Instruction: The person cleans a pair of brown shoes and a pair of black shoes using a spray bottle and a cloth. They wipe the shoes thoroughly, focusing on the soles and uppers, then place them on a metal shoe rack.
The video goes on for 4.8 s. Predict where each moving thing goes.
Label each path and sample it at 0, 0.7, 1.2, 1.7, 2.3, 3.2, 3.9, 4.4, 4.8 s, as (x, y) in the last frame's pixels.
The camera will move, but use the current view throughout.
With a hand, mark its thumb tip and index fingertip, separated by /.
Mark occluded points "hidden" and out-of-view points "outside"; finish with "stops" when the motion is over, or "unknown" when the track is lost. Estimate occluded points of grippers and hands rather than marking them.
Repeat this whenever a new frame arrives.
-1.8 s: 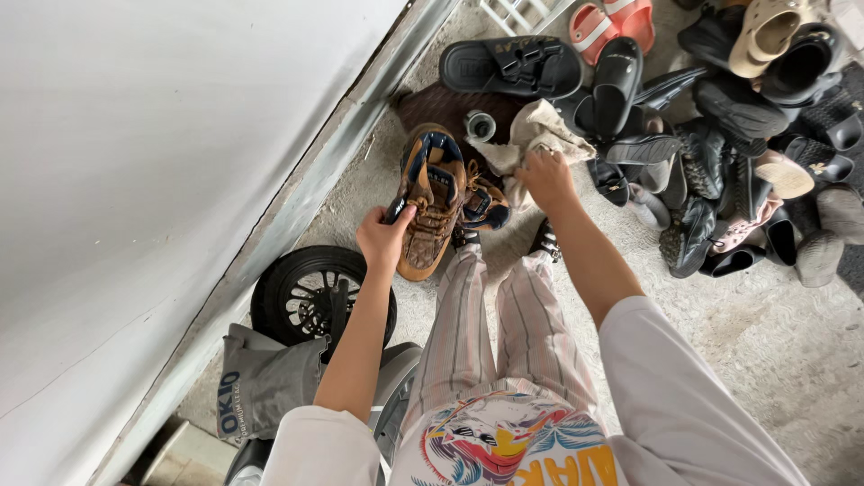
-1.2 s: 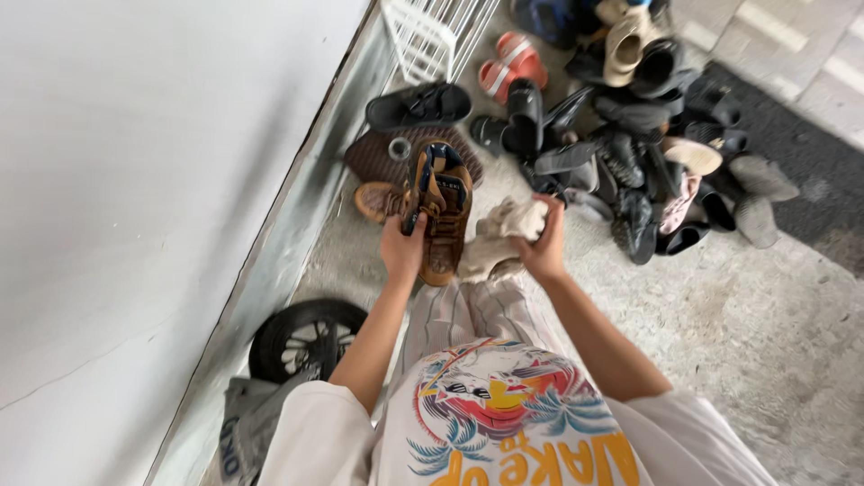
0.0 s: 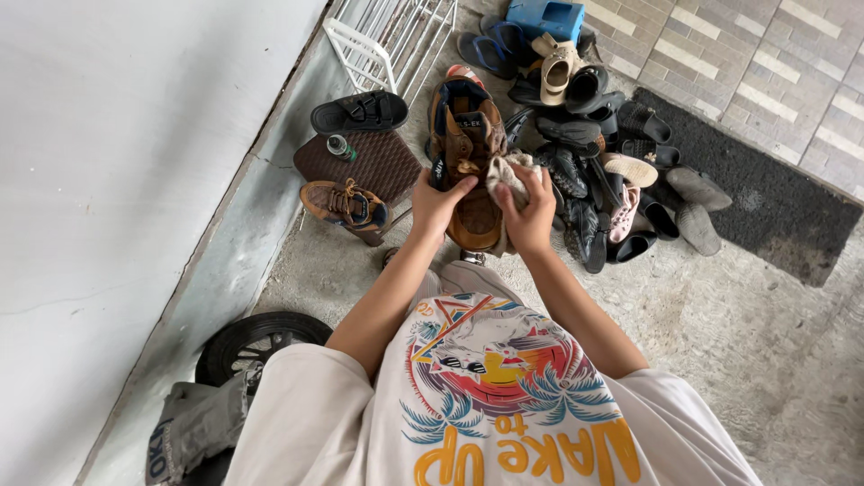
brown lace-up shoe: (468, 162) (466, 175) (459, 160) (457, 187) (448, 192) stops
off-white cloth: (508, 182) (511, 140) (496, 152) (510, 104) (521, 194) (507, 142) (498, 158) (480, 164) (498, 197)
left hand: (470, 180)/(449, 173) (456, 185)/(447, 157) (450, 170)/(435, 140) (447, 190)/(437, 147) (438, 192)/(438, 155) (439, 194)/(436, 158) (433, 182)/(420, 155) (437, 182)/(425, 159) (432, 186)/(421, 163)
right hand: (500, 186)/(511, 167) (510, 140)/(529, 103) (486, 158)/(499, 145) (511, 123)/(530, 90) (505, 189)/(500, 175) (510, 147)/(495, 134) (509, 169)/(487, 149) (487, 163)/(477, 138) (505, 190)/(479, 173)

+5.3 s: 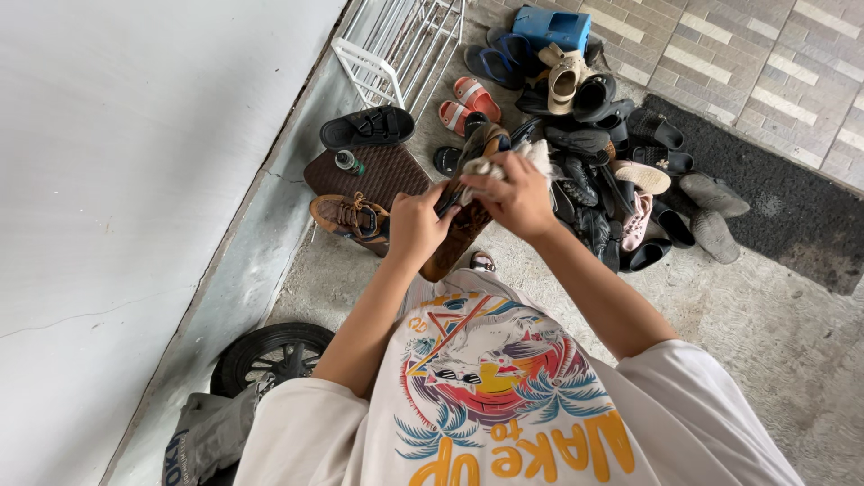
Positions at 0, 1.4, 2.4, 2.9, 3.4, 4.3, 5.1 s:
brown lace-up shoe: (463, 216) (479, 215) (471, 220) (456, 220) (455, 212) (462, 206) (415, 178)
off-white cloth: (502, 165) (528, 157) (519, 148) (520, 166) (531, 207) (520, 175) (462, 218)
left hand: (459, 207)/(451, 184) (462, 222)/(456, 202) (451, 218)/(444, 200) (437, 214)/(431, 196) (437, 213)/(429, 194) (442, 210)/(429, 179) (400, 185)/(378, 168)
right hand: (472, 196)/(463, 181) (530, 146)/(535, 141) (515, 145)/(531, 131) (482, 177)/(487, 160) (501, 185)/(500, 167) (512, 158)/(523, 131) (458, 219)/(475, 211)

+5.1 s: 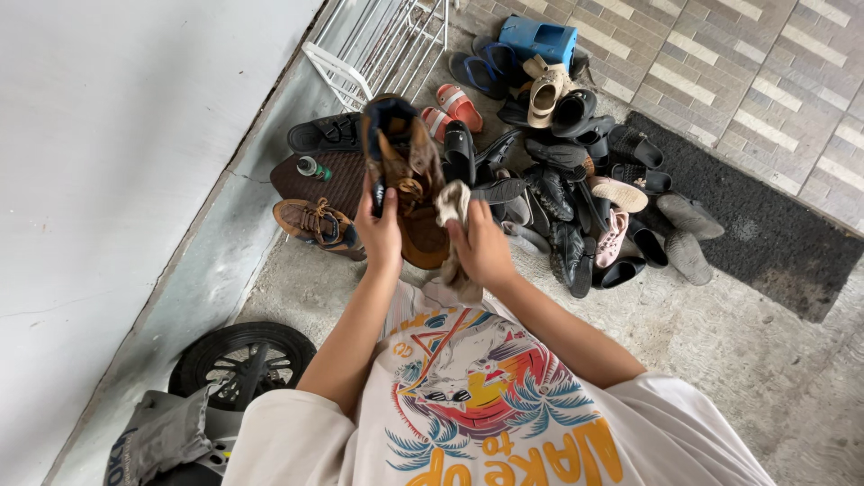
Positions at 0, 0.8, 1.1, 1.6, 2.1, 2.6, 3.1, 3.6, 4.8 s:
brown lace-up shoe: (408, 182) (433, 199) (432, 181) (433, 173) (403, 155) (389, 151) (420, 153) (452, 200) (464, 186)
off-white cloth: (454, 223) (467, 175) (466, 212) (464, 176) (443, 173) (461, 229) (483, 218) (502, 201) (488, 145)
left hand: (392, 188)/(372, 171) (416, 204)/(398, 177) (414, 186)/(396, 159) (419, 183)/(402, 153) (389, 170)/(366, 152) (371, 171)/(372, 166) (419, 180)/(404, 173) (444, 225)/(435, 159) (455, 203)/(448, 192)
right hand: (449, 224)/(466, 216) (471, 156)/(469, 138) (470, 183)/(472, 186) (468, 182)/(473, 158) (439, 185)/(448, 171) (476, 198)/(479, 185) (464, 209)/(473, 185) (510, 209)/(500, 176) (482, 149)/(494, 149)

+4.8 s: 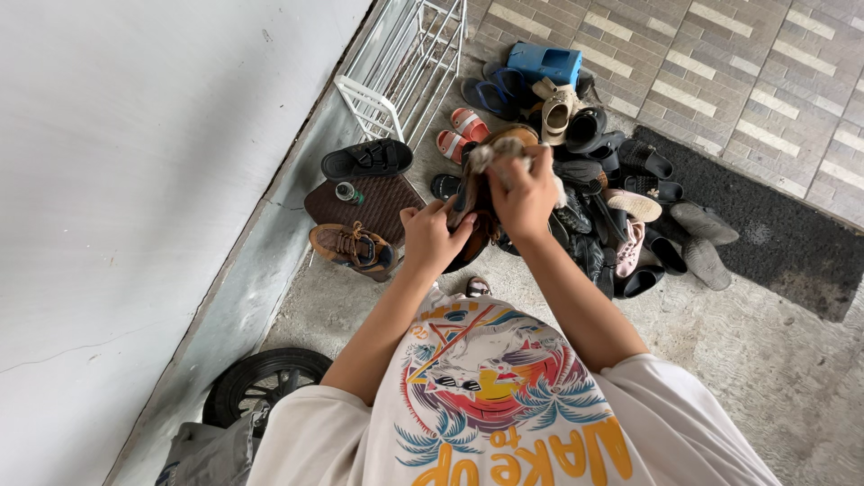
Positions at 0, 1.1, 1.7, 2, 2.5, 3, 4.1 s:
brown lace-up shoe: (479, 200) (464, 211) (453, 182) (454, 179) (449, 188) (437, 163) (444, 167)
off-white cloth: (502, 159) (492, 167) (474, 209) (474, 204) (497, 166) (462, 232) (484, 245)
left hand: (471, 217)/(464, 206) (452, 225)/(443, 221) (440, 203)/(432, 193) (441, 205)/(436, 210) (438, 213)/(433, 225) (420, 187)/(418, 212) (418, 191)/(428, 208)
right hand: (496, 164)/(508, 163) (495, 164)/(505, 154) (472, 198)/(481, 190) (478, 193)/(489, 185) (506, 144)/(508, 147) (474, 207)/(479, 208) (469, 224)/(469, 212)

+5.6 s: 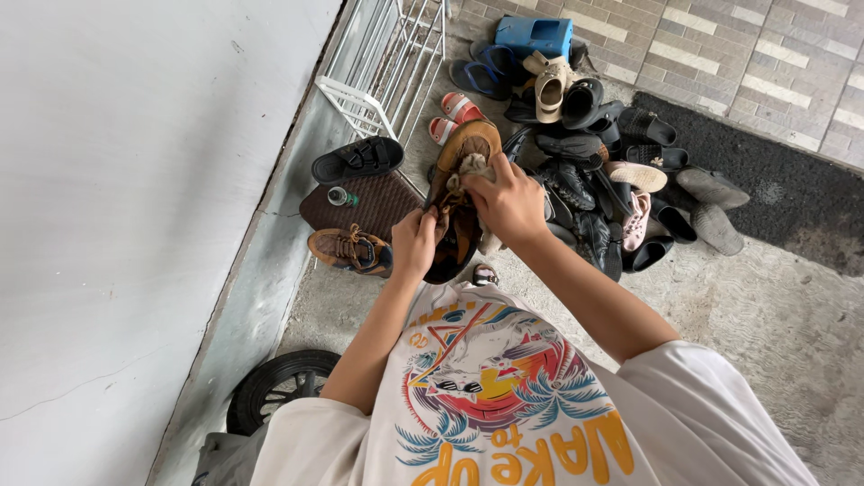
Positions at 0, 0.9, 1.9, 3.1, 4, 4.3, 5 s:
brown lace-up shoe: (458, 200) (464, 197) (422, 171) (428, 175) (439, 174) (466, 165) (484, 162)
off-white cloth: (477, 175) (486, 151) (490, 244) (472, 176) (476, 171) (493, 213) (499, 184)
left hand: (430, 208)/(434, 230) (433, 203)/(431, 227) (395, 202)/(412, 217) (402, 204)/(419, 218) (413, 193)/(431, 207) (447, 202)/(435, 183) (456, 219)/(449, 205)
right hand: (471, 190)/(466, 183) (479, 172)/(475, 162) (465, 217)/(459, 209) (473, 185)/(474, 160) (475, 191)/(481, 162) (483, 221)/(492, 194) (479, 208)/(468, 199)

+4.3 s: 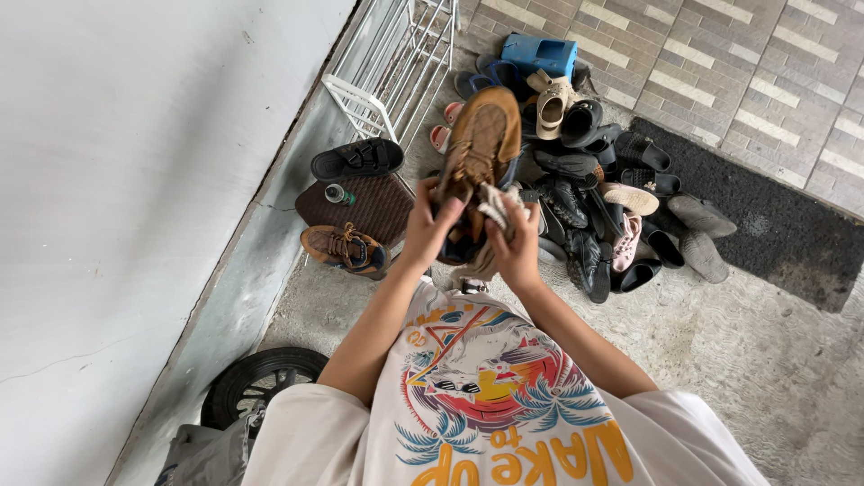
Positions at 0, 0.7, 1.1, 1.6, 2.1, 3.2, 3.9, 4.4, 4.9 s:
brown lace-up shoe: (477, 165) (495, 163) (497, 169) (483, 185) (481, 173) (343, 207) (336, 241) (333, 243) (322, 240)
off-white cloth: (494, 216) (502, 187) (502, 193) (520, 193) (480, 207) (400, 215) stops
left hand: (456, 200)/(445, 181) (464, 218)/(457, 204) (473, 219)/(452, 209) (451, 226)/(444, 221) (447, 224)/(452, 231) (339, 255)/(325, 255) (321, 274)/(330, 280) (331, 251)/(337, 256) (327, 256)/(324, 260)
right hand: (490, 222)/(500, 195) (487, 209)/(478, 198) (488, 228)/(479, 217) (525, 190)/(519, 182) (474, 214)/(476, 207) (395, 203)/(393, 192) (371, 250)/(359, 225) (369, 252)/(374, 220) (359, 260)/(363, 237)

